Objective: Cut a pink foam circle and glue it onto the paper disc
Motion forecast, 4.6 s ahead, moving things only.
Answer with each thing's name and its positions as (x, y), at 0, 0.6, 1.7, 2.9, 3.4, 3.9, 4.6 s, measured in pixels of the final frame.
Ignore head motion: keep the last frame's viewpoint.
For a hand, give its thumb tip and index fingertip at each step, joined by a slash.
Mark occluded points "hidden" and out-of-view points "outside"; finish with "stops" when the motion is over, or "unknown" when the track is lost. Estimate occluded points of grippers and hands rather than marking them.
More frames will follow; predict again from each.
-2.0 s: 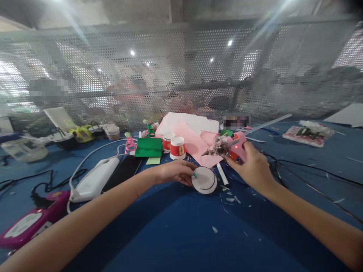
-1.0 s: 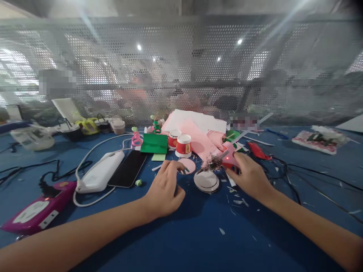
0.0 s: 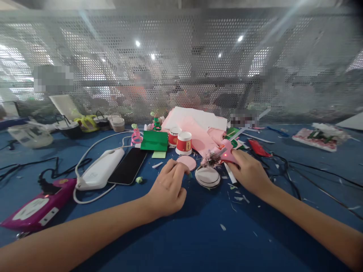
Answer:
left hand: (176, 186)/(190, 177) (177, 186)/(190, 179) (178, 191)/(194, 174) (181, 194)/(197, 172) (181, 194)/(198, 172) (181, 193)/(198, 174) (181, 193)/(200, 167)
right hand: (228, 160)/(227, 156) (233, 157)/(230, 154) (224, 160)/(229, 152) (227, 158)/(230, 150) (229, 157)/(230, 150) (232, 157)/(233, 150) (225, 160)/(227, 152)

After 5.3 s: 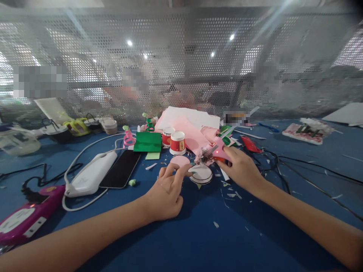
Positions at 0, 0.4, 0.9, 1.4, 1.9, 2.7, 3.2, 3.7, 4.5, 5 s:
pink hot glue gun: (216, 151) (221, 149) (230, 150) (230, 152) (223, 157) (229, 153) (226, 154) (222, 156) (233, 147) (271, 129)
right hand: (218, 158)/(219, 150) (226, 155)/(225, 147) (235, 155)/(233, 145) (237, 159)/(234, 152) (227, 163)/(224, 153) (234, 160)/(232, 155) (231, 161)/(227, 155) (228, 162)/(224, 154) (238, 154)/(237, 148) (264, 136)/(277, 134)

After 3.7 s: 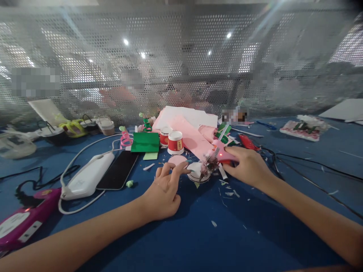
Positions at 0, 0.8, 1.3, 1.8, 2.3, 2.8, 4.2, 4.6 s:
pink hot glue gun: (220, 155) (230, 146) (268, 126) (286, 145) (289, 150) stops
pink foam circle: (178, 161) (178, 161) (178, 161) (178, 161) (176, 161) (200, 155) (197, 172) (198, 171)
left hand: (172, 195)/(190, 163) (173, 194)/(191, 164) (171, 194)/(192, 164) (170, 170)/(172, 154) (173, 164)/(169, 147) (198, 159)/(195, 144) (172, 170)/(193, 164) (175, 171)/(195, 167)
right hand: (226, 161)/(222, 153) (236, 152)/(235, 146) (262, 134)/(274, 132) (266, 132)/(280, 127) (240, 144)/(238, 138) (202, 147)/(213, 158) (198, 162)/(202, 160) (198, 162)/(202, 158)

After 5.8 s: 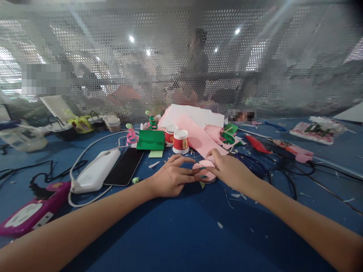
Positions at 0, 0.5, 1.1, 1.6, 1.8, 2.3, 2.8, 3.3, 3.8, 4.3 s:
white paper disc: hidden hidden (205, 172) (197, 160) (200, 161) (199, 163) (198, 164) (198, 164) (195, 161) (196, 165)
pink foam circle: (205, 171) (205, 172) (205, 170) (198, 160) (200, 162) (199, 165) (198, 167) (198, 167) (195, 161) (196, 166)
left hand: (184, 178)/(206, 179) (183, 180)/(207, 175) (207, 188)/(199, 148) (195, 179)/(191, 146) (196, 180)/(195, 149) (196, 165)/(194, 158) (195, 165)/(194, 167) (195, 165)/(194, 166) (191, 158)/(190, 162) (192, 159)/(192, 161)
right hand: (208, 166)/(209, 158) (216, 158)/(223, 152) (228, 150)/(229, 153) (214, 152)/(211, 151) (204, 164)/(204, 159) (204, 167)/(204, 163) (205, 167)/(205, 164) (204, 166)/(204, 164) (200, 169)/(203, 168) (198, 172)/(205, 173)

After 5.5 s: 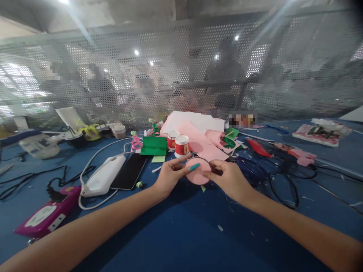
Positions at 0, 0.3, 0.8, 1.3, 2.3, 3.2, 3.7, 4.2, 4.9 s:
white paper disc: (198, 170) (198, 171) (197, 168) (199, 168) (199, 168) (202, 172) (204, 176) (200, 169) (196, 168)
pink foam circle: (198, 172) (198, 171) (197, 169) (199, 169) (199, 169) (202, 174) (204, 177) (200, 170) (196, 168)
left hand: (194, 167)/(192, 157) (195, 168)/(193, 156) (193, 164)/(191, 160) (194, 166)/(193, 155) (195, 165)/(192, 154) (198, 173)/(198, 161) (202, 180)/(199, 171) (198, 171)/(194, 166) (191, 163)/(192, 161)
right hand: (200, 170)/(209, 177) (200, 170)/(209, 177) (201, 165)/(201, 171) (200, 172)/(205, 171) (200, 172)/(205, 172) (204, 165)/(218, 175) (205, 166)/(215, 173) (203, 169)/(203, 176) (201, 172)/(206, 180)

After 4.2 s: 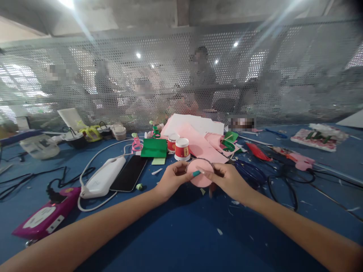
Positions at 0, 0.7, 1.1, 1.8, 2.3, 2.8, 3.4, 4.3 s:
left hand: (198, 174)/(195, 169) (191, 165)/(192, 164) (192, 166)/(189, 169) (193, 167)/(194, 167) (194, 174)/(194, 170) (198, 182)/(199, 175) (195, 173)/(194, 167) (198, 180)/(198, 171)
right hand: (203, 172)/(203, 178) (201, 174)/(206, 182) (200, 176)/(205, 180) (201, 175)/(216, 181) (204, 174)/(211, 179) (206, 174)/(204, 176) (203, 176)/(209, 180) (201, 179)/(211, 186)

